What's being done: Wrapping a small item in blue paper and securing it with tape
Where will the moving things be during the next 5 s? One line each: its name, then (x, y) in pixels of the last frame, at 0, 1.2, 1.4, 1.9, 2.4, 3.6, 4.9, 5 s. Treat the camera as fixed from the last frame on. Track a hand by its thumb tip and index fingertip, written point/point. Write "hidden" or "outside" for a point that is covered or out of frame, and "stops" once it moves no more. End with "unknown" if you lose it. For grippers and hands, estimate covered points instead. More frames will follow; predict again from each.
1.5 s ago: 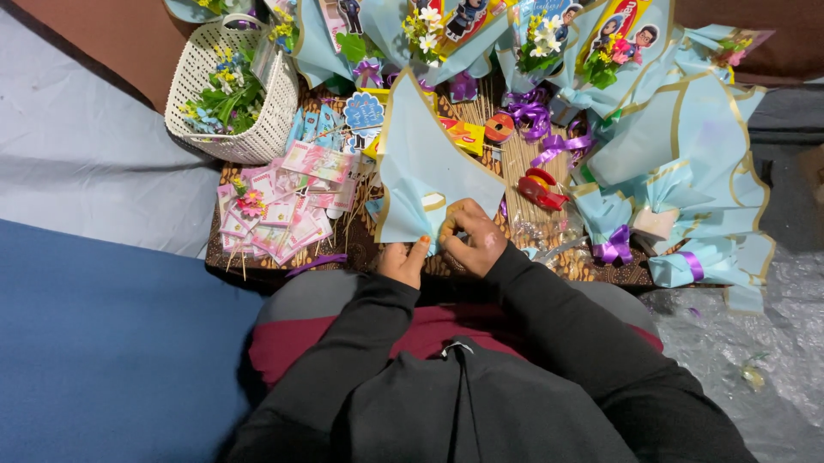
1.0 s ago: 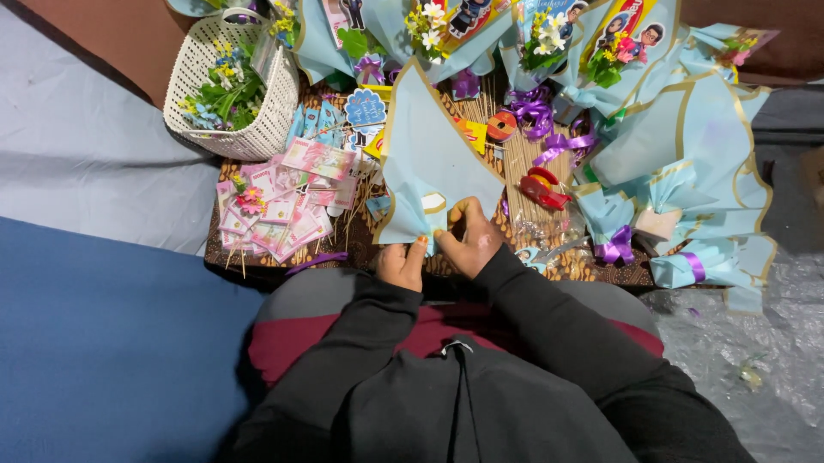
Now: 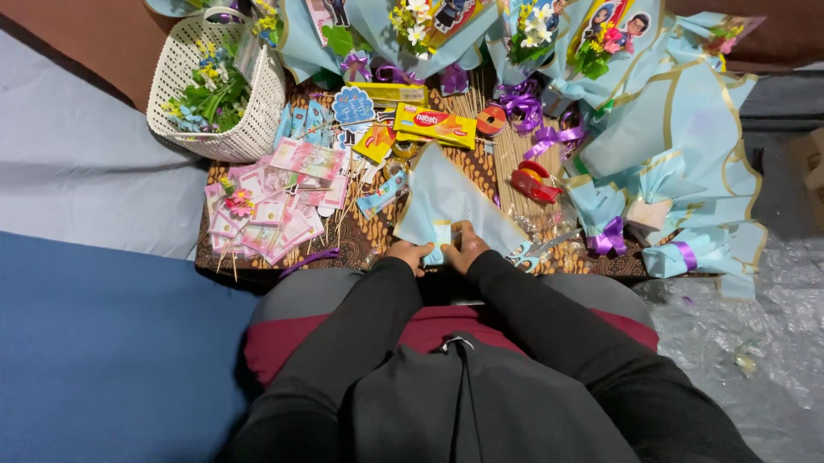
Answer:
light blue gold-edged wrapping paper around a small block: (447, 212) (440, 211) (439, 211) (440, 211) (441, 209) (440, 212) (427, 216) (427, 217)
left hand: (434, 247)/(414, 245) (374, 242)/(375, 236) (412, 262)/(413, 253) (431, 255)/(432, 256) (447, 259)/(438, 261) (432, 279)/(445, 258) (433, 292)/(453, 265) (433, 292)/(453, 264)
right hand: (443, 248)/(454, 232) (433, 266)/(423, 253) (438, 268)/(426, 253) (459, 250)/(446, 233) (455, 275)/(446, 258) (508, 238)/(519, 238) (412, 149)/(414, 144) (415, 147)/(414, 138)

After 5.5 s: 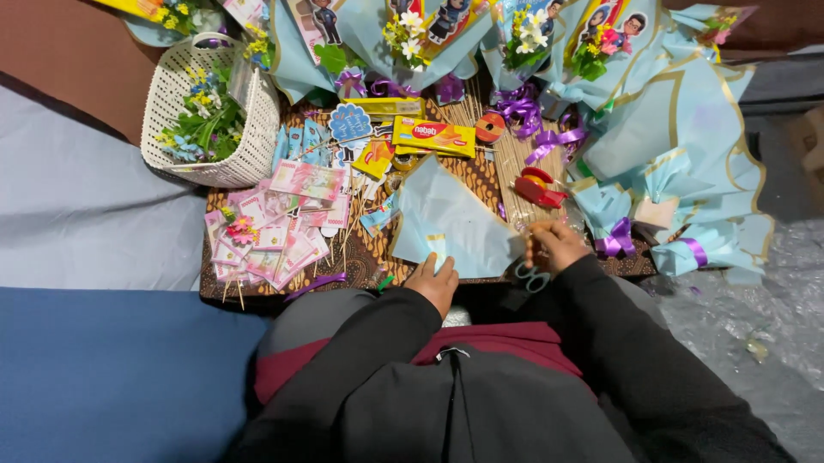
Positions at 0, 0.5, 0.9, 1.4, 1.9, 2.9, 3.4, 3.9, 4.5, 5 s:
light blue gold-edged wrapping paper around a small block: (447, 225) (447, 224) (446, 223) (446, 224) (443, 221) (423, 223) stops
left hand: (446, 288)/(454, 271) (444, 281)/(457, 269) (441, 279)/(448, 270) (440, 279)/(446, 273) (457, 273)/(456, 274) (455, 278)/(456, 274) (447, 283)/(449, 282) (448, 280)/(443, 287) (424, 288)/(429, 289) (411, 220)/(399, 220)
right hand: (536, 231)/(532, 226) (489, 265)/(493, 269) (494, 262)/(493, 266) (458, 272)/(458, 290) (467, 261)/(479, 260) (456, 260)/(458, 253) (457, 259)/(457, 249) (443, 260)/(443, 254) (442, 269)/(440, 253) (444, 273)/(441, 254)

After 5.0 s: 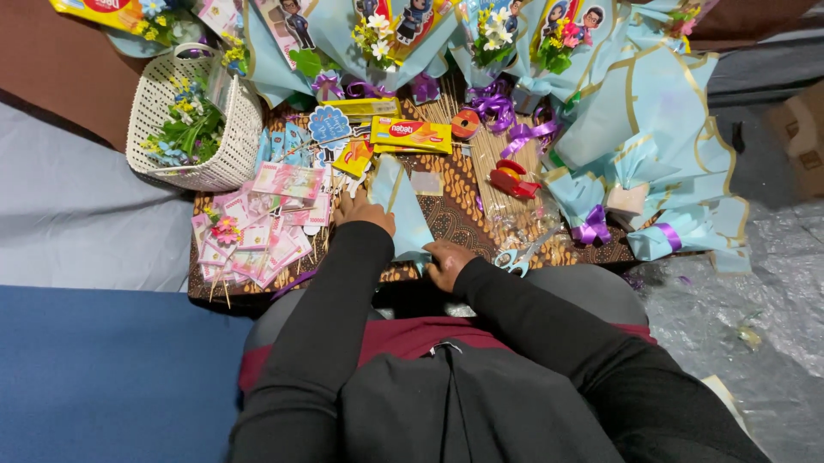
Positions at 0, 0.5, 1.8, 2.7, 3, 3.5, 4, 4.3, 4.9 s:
left hand: (389, 213)/(379, 215) (379, 200)/(367, 202) (423, 276)/(421, 278) (431, 271)/(425, 277) (430, 272)/(427, 277) (430, 275)/(430, 271) (427, 277)/(436, 263) stops
right hand: (426, 266)/(423, 248) (421, 263)/(422, 250) (426, 246)/(427, 248) (427, 245)/(429, 246) (426, 245)/(429, 248) (427, 243)/(431, 232) (445, 235)/(451, 228) (449, 240)/(454, 234) (449, 243)/(454, 242)

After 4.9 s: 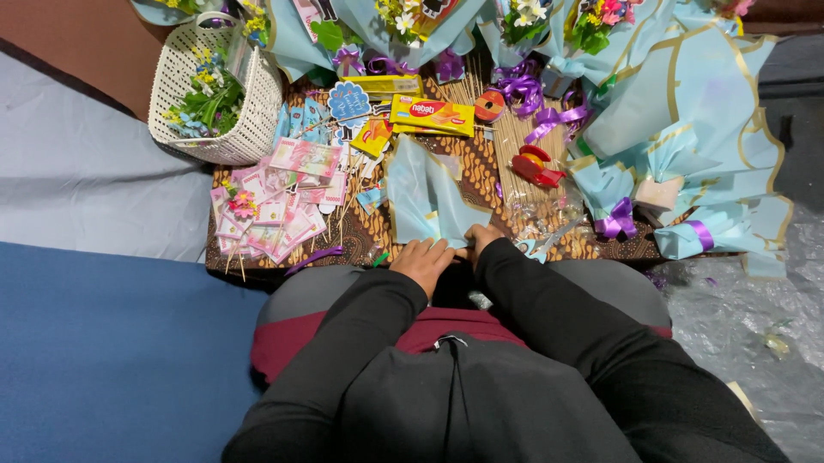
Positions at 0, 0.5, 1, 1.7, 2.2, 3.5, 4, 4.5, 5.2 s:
left hand: (443, 262)/(454, 248) (438, 261)/(451, 246) (435, 263)/(446, 249) (439, 260)/(447, 250) (432, 265)/(436, 259) (440, 261)/(447, 256) (441, 265)/(440, 265) (442, 269)/(437, 270) (433, 270)/(444, 254)
right hand: (465, 229)/(471, 227) (472, 230)/(481, 219) (462, 241)/(446, 232) (448, 247)/(444, 235) (453, 247)/(450, 234) (439, 227)/(463, 225) (443, 238)/(460, 233) (443, 234)/(463, 229) (443, 226)/(464, 220)

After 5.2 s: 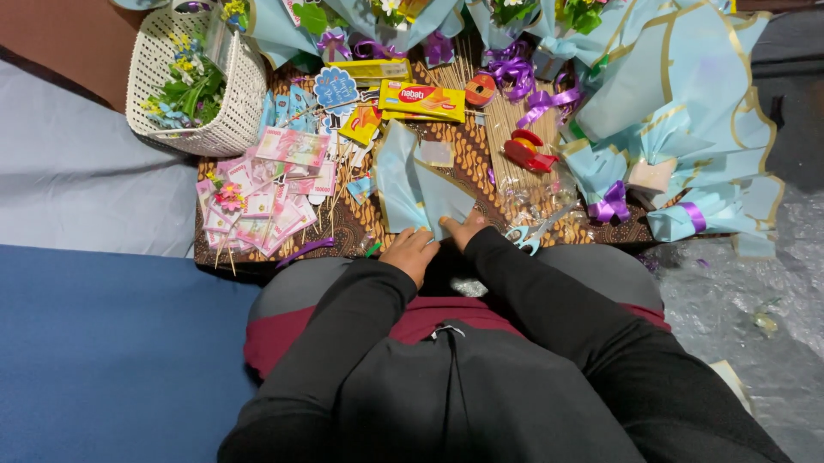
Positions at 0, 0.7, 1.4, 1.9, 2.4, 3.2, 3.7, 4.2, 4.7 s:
right hand: (434, 216)/(455, 210) (450, 224)/(469, 222) (456, 222)/(469, 220) (454, 222)/(461, 216) (480, 182)/(489, 192) (443, 160)/(451, 167) (478, 209)/(479, 217) (457, 234)/(462, 242) (455, 235)/(463, 246)

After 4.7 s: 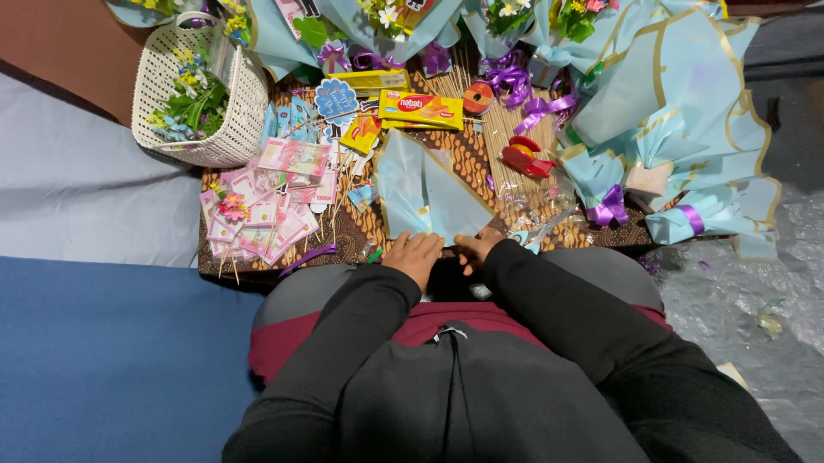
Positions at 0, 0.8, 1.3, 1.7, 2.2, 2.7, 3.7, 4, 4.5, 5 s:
right hand: (456, 238)/(464, 249) (444, 241)/(463, 249) (439, 236)/(456, 226) (433, 236)/(451, 221) (439, 238)/(460, 228) (448, 196)/(457, 199) (457, 223)/(463, 224) (453, 231)/(459, 233) (445, 229)/(456, 233) (448, 226)/(453, 226)

